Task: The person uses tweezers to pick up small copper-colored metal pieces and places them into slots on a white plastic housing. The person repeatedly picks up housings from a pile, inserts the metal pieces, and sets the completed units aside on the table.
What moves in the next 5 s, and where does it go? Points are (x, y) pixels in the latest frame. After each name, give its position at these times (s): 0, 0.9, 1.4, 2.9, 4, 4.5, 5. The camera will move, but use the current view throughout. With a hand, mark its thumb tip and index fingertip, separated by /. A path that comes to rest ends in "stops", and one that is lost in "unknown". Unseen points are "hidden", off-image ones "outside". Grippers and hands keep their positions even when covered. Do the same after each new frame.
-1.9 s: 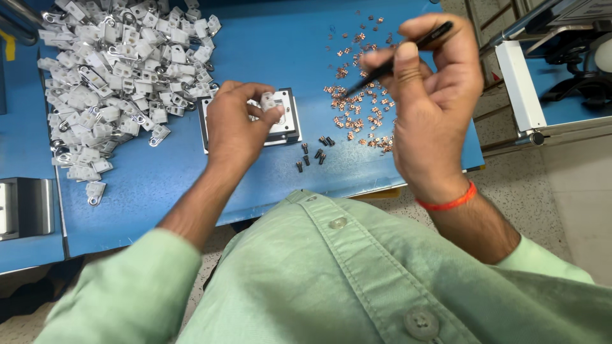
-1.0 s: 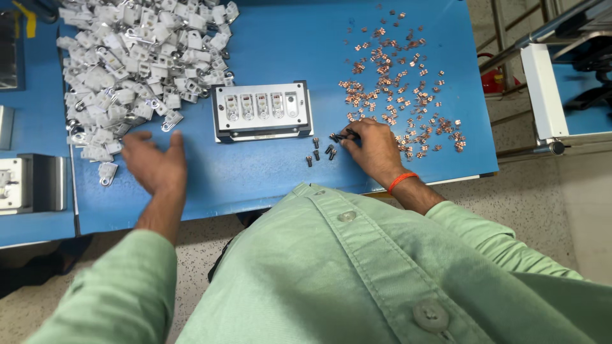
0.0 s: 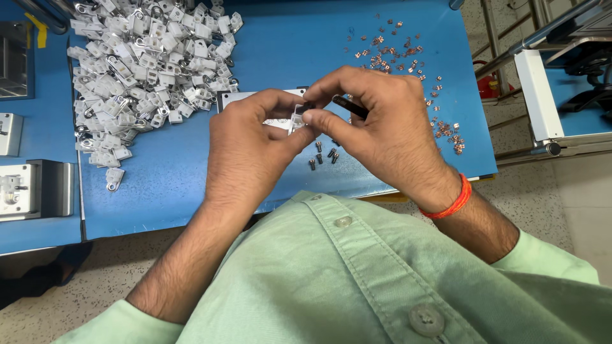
black tweezers: (351, 106) (360, 48) (349, 65) (378, 77) (275, 108) (272, 108) (400, 139)
five-slot metal plate: (264, 111) (264, 111) (264, 111) (199, 111) hidden hidden hidden
five-slot metal plate: hidden hidden hidden hidden outside outside (24, 89)
white plastic housing: (299, 118) (298, 110) (299, 108) (237, 112) hidden hidden hidden
left hand: (317, 126)/(302, 107) (311, 127)/(300, 102) (312, 121)/(301, 97) (189, 118)/(197, 116) outside unknown
right hand: (306, 114)/(310, 98) (384, 21)/(386, 12) (354, 55)/(362, 46) (390, 57)/(398, 49) (280, 87)/(285, 85) (280, 86)/(283, 77) (407, 110)/(405, 93)

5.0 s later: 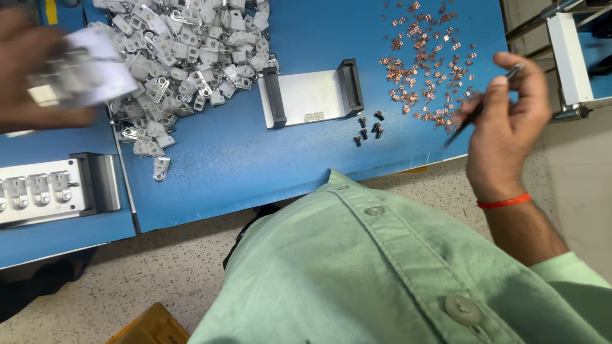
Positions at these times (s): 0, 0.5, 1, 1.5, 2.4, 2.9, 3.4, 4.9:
black tweezers: (481, 107) (417, 110) (382, 107) (392, 91) (485, 38) (494, 35) (506, 10) (412, 99)
five-slot metal plate: (81, 72) (313, 91) (332, 77) stops
white plastic housing: hidden hidden hidden (239, 51) (384, 56) (378, 74) (393, 66) (275, 81)
small black and copper insert: (379, 116) (379, 116) (376, 105) (384, 95) (436, 38) (393, 66) (412, 57) hidden
small black and copper insert: (379, 132) (379, 132) (379, 132) (379, 132) (379, 132) (379, 132) (379, 132) (401, 100)
left hand: (118, 120)/(91, 45) (302, 123)/(300, 68) (258, 63)/(246, 34) (236, 54)/(234, 39) (407, 59)/(402, 28) (413, 79)/(393, 59) (427, 77)/(408, 45) (240, 54)/(223, 39)
right hand: (492, 76)/(489, 58) (402, 113)/(398, 104) (374, 113)/(373, 104) (382, 98)/(378, 94) (426, 43)/(441, 35) outside outside (390, 107)/(392, 99)

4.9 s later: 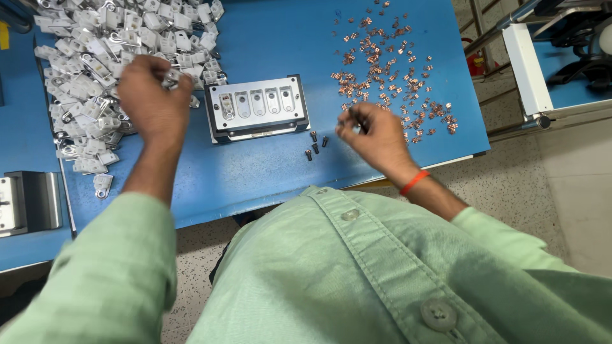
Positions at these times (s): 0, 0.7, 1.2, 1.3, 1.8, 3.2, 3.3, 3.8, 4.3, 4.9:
black tweezers: (360, 121) (360, 70) (350, 22) (373, 52) (353, 45) (333, 136) (334, 136) (343, 136) (342, 103) (336, 88)
white plastic housing: (172, 77) (293, 83) (292, 84) (293, 89) (304, 93) (244, 105) stops
white plastic housing: hidden hidden hidden hidden hidden hidden hidden (166, 96) (202, 97) (262, 99)
small black and copper insert: (341, 123) (301, 70) (290, 79) (292, 83) (303, 86) hidden hidden hidden hidden hidden
small black and copper insert: (325, 142) (325, 142) (325, 142) (325, 142) (325, 142) (327, 140) (327, 139) (333, 136) (313, 102) (300, 84)
left hand: (190, 80)/(172, 67) (310, 90)/(294, 68) (308, 99)/(295, 67) (308, 103)/(296, 71) (320, 110)/(308, 72) (197, 117)/(165, 107) (196, 112)/(159, 99) (179, 99)/(152, 91) (201, 86)/(205, 86) (247, 72)/(281, 80)
right hand: (338, 129)/(340, 121) (310, 77)/(319, 60) (336, 32)/(338, 34) (372, 6)/(362, 26) (366, 29)/(372, 33) (327, 142)/(330, 138) (327, 142)/(330, 138) (333, 141)/(336, 137) (320, 111)/(315, 104) (303, 95)/(290, 76)

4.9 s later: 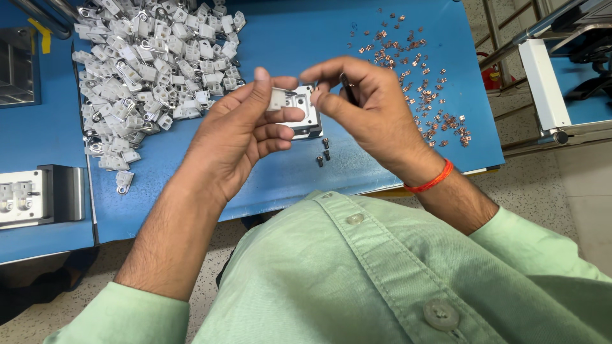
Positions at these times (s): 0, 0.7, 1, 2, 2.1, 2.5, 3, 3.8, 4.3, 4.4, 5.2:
black tweezers: (348, 91) (363, 93) (363, 85) (372, 45) (378, 39) (395, 62) (338, 138) (376, 84) (385, 80) (385, 79) (377, 33)
white plastic housing: (276, 99) (297, 91) (301, 97) (318, 100) (322, 99) (274, 98) (271, 106) stops
white plastic housing: hidden hidden hidden hidden hidden hidden hidden (230, 100) (308, 75) (310, 77) (307, 87)
small black and copper insert: (325, 143) (325, 143) (325, 143) (325, 143) (325, 143) (325, 143) (324, 142) (338, 82) (322, 59) (324, 56) (308, 78)
left hand: (264, 73)/(295, 83) (313, 100)/(312, 81) (318, 112)/(314, 85) (336, 116)/(330, 81) (336, 116)/(330, 83) (285, 107)/(274, 93) (278, 115)/(253, 80) (240, 104)/(221, 105) (323, 86)/(313, 61) (327, 86)/(317, 63) (321, 101)/(311, 69)
right hand: (316, 97)/(304, 78) (308, 83)/(311, 65) (310, 94)/(307, 72) (400, 15)/(389, 29) (391, 25)/(377, 35) (390, 55)/(377, 47) (327, 144)/(329, 135) (341, 90)/(342, 80) (326, 68)/(333, 55) (326, 66)/(335, 57) outside/(430, 21)

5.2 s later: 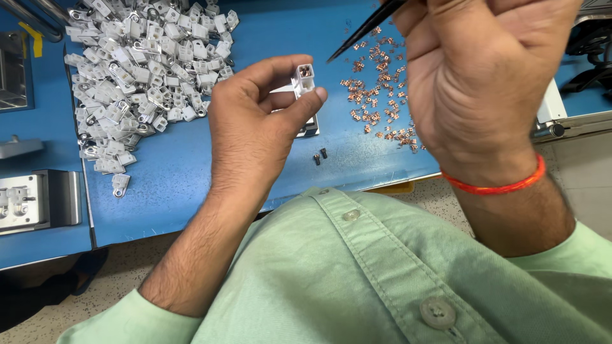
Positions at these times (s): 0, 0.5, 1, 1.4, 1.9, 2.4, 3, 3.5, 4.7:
black tweezers: (373, 22) (371, 30) (402, 36) (352, 130) (333, 144) (364, 127) (373, 80) (369, 77) (363, 46)
white plastic housing: (304, 80) (316, 81) (278, 94) (286, 99) (288, 103) (288, 103) hidden hidden hidden
white plastic housing: hidden hidden hidden hidden hidden (210, 95) (302, 90) (303, 90) (318, 102)
small black and copper insert: (305, 71) (317, 72) hidden hidden hidden hidden hidden hidden hidden
small black and copper insert: (323, 153) (323, 153) (323, 153) (323, 153) (327, 146) (344, 125) (315, 53) (303, 77) hidden
left hand: (319, 95)/(308, 63) (335, 96)/(323, 62) (290, 103)/(278, 86) (295, 109)/(283, 91) (263, 100)/(234, 67) (215, 101)/(207, 87) (320, 101)/(310, 74) (316, 104)/(307, 74) (327, 119)/(318, 88)
right hand: outside/(427, 8) outside/(380, 17) (399, 21)/(387, 19) (343, 133)/(337, 129) (329, 154)/(328, 146) (343, 132)/(340, 123) (322, 78)/(321, 57) (322, 80)/(318, 58) (365, 29)/(352, 42)

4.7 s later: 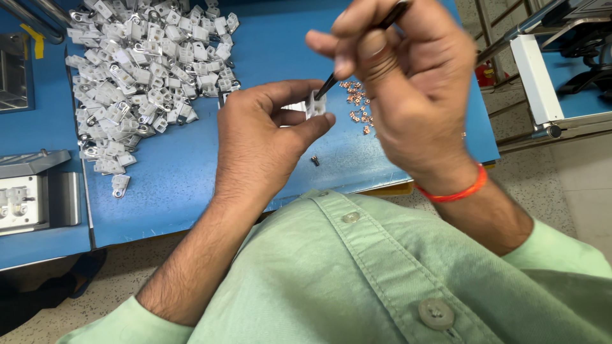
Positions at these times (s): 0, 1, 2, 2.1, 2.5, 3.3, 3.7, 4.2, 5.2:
black tweezers: (359, 50) (363, 131) (320, 145) (316, 146) (305, 144) (310, 140) (333, 134) (382, 128) (334, 145)
five-slot metal plate: (25, 163) (25, 163) (25, 163) (25, 163) (25, 163) (44, 169) (19, 143) (263, 80) (278, 97)
white plastic housing: (316, 104) (299, 101) hidden hidden hidden hidden hidden hidden hidden
left hand: (325, 121)/(315, 90) (277, 116)/(269, 119) unknown
right hand: (360, 33)/(347, 45) (357, 134)/(345, 132) (314, 150)/(304, 149) (310, 150)/(300, 149) (299, 148)/(291, 148) (305, 144)/(296, 144) (327, 136)/(315, 134) (375, 129)/(362, 127) (328, 156)/(332, 143)

